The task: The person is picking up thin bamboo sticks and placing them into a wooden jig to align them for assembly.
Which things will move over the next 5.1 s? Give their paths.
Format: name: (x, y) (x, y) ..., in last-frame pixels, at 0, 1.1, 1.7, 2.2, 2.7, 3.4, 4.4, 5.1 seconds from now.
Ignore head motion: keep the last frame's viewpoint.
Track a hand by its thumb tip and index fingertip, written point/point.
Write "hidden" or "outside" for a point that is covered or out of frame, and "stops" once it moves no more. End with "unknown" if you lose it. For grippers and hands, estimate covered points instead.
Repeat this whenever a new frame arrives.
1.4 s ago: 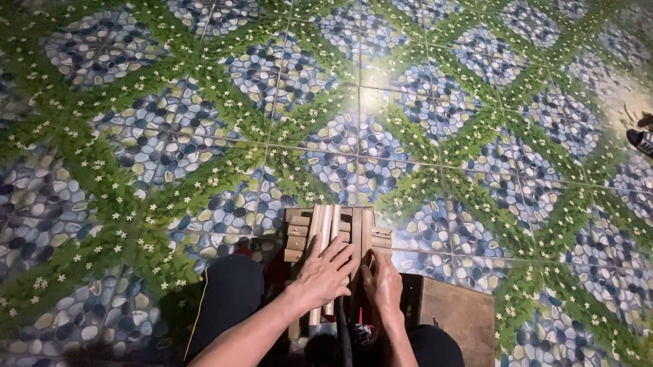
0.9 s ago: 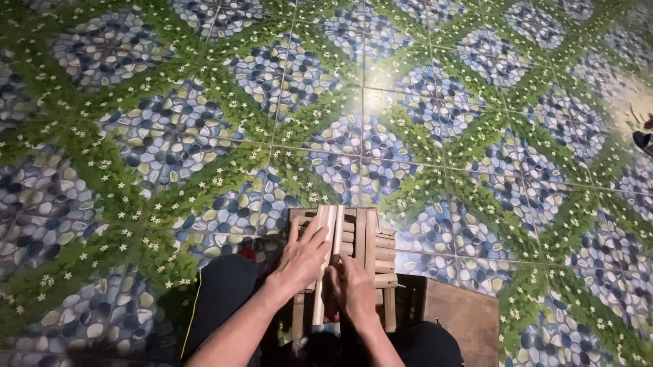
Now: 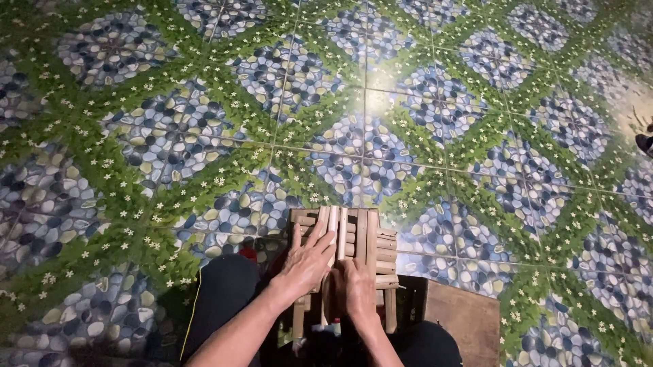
long bamboo slat: (329, 265) (329, 266) (329, 266) (329, 266) (330, 265) (334, 266) (341, 270) (341, 270)
left hand: (322, 264)/(332, 250) (344, 284)/(355, 250) (343, 279)/(356, 245) (344, 281)/(355, 246) (308, 258)/(324, 251) (319, 262)/(341, 242) (321, 251)/(326, 221) (324, 253)/(335, 215)
right hand: (334, 269)/(340, 265) (360, 267)/(365, 250) (360, 268)/(365, 248) (360, 272)/(365, 250) (322, 277)/(328, 263) (343, 279)/(346, 262) (356, 266)/(363, 254) (356, 267)/(361, 256)

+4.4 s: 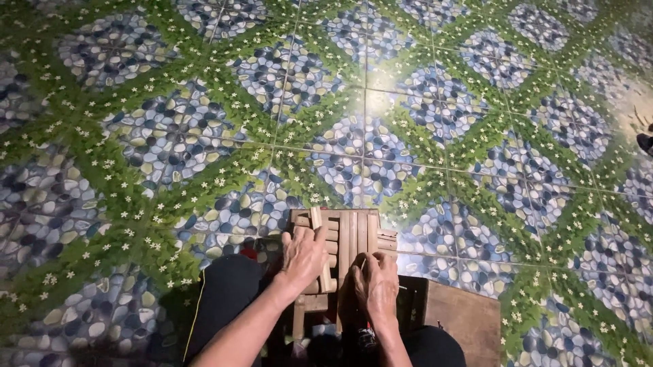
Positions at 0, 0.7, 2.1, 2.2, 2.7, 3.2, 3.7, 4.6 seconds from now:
short bamboo slat: (321, 250) (328, 250) (331, 254) (331, 254) (332, 253) (331, 253) (332, 258) (339, 262)
brown bamboo slat: (371, 269) (371, 269) (371, 269) (371, 269) (371, 269) (371, 271) (367, 271) (354, 272)
left hand: (321, 252)/(326, 222) (324, 254)/(335, 216) (340, 272)/(342, 243) (336, 267)/(345, 246) (326, 256)/(325, 229) (329, 261)/(324, 233) (331, 263)/(326, 233) (345, 264)/(338, 244)
right hand: (357, 267)/(364, 255) (356, 268)/(361, 256) (359, 271)/(368, 255) (359, 270)/(367, 255) (383, 265)/(390, 254) (371, 267)/(377, 257) (363, 268)/(375, 254) (344, 268)/(359, 250)

